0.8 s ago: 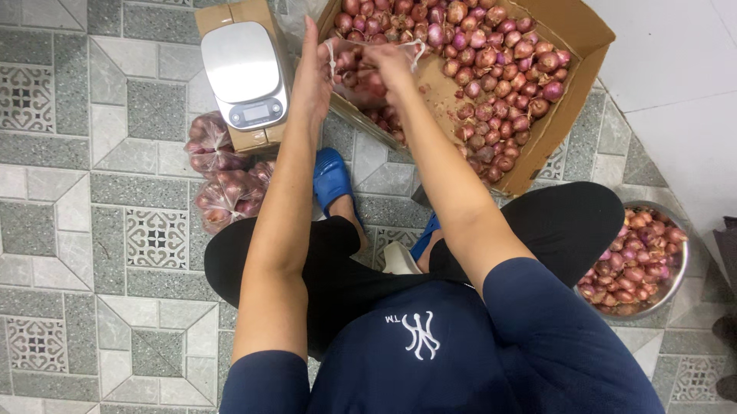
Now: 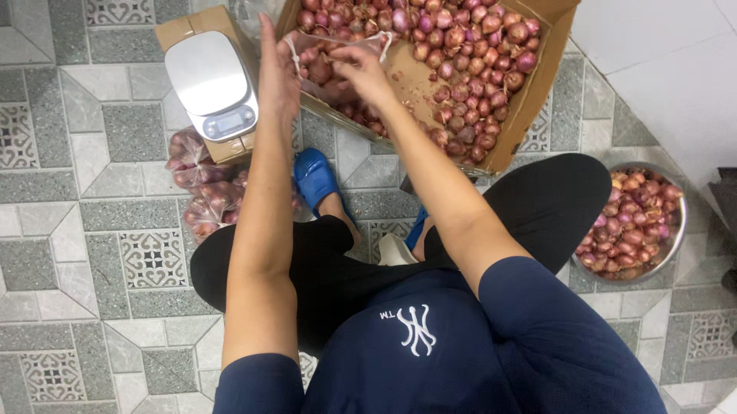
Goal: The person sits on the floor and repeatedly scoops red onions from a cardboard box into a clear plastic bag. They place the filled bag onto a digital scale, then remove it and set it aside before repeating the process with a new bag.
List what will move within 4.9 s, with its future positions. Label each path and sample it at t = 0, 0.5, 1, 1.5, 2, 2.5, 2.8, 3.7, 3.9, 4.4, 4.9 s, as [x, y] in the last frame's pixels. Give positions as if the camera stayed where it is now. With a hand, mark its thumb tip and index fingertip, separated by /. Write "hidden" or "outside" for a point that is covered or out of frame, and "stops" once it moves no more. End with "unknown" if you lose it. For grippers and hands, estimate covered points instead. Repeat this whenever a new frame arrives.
left hand: [257, 14]/[302, 24] [253, 23]/[297, 27] [249, 30]/[296, 34] [245, 41]/[292, 44] [249, 39]/[293, 44] [251, 37]/[293, 42] [250, 40]/[292, 44] [246, 48]/[292, 51] stops
right hand: [328, 55]/[324, 37] [403, 108]/[388, 96] [369, 135]/[353, 131] [402, 116]/[377, 106] [426, 53]/[430, 31] [425, 102]/[420, 80] [424, 106]/[417, 84] [416, 88]/[424, 80] [413, 93]/[425, 85] [425, 57]/[429, 56] [416, 88]/[415, 72]

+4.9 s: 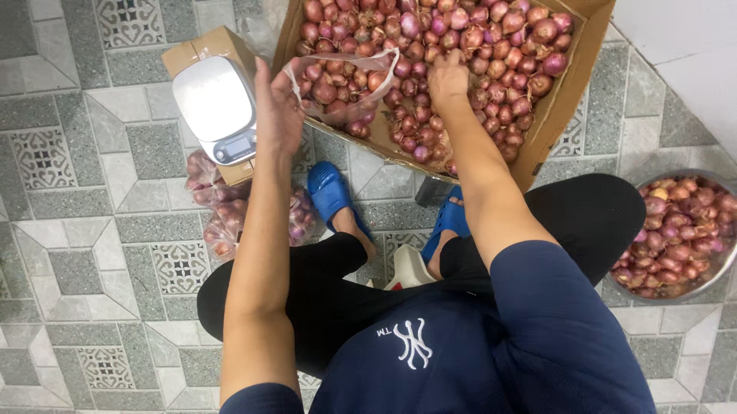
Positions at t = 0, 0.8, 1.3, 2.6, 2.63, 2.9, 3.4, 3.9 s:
red onion: hidden hidden hidden hidden hidden [344, 54] [394, 59] hidden
left hand: [255, 65]/[303, 60] [268, 50]/[308, 41] [269, 38]/[315, 34] [267, 31]/[316, 31] [266, 30]/[316, 30] [269, 31]/[300, 26] [266, 27]/[313, 29] [263, 23]/[313, 27]
right hand: [436, 83]/[435, 66] [380, 55]/[380, 41] [307, 31]/[316, 33] [361, 37]/[355, 38] [364, 39]/[360, 38] [326, 57]/[324, 32] [382, 33]/[374, 28] [384, 28]/[397, 5]

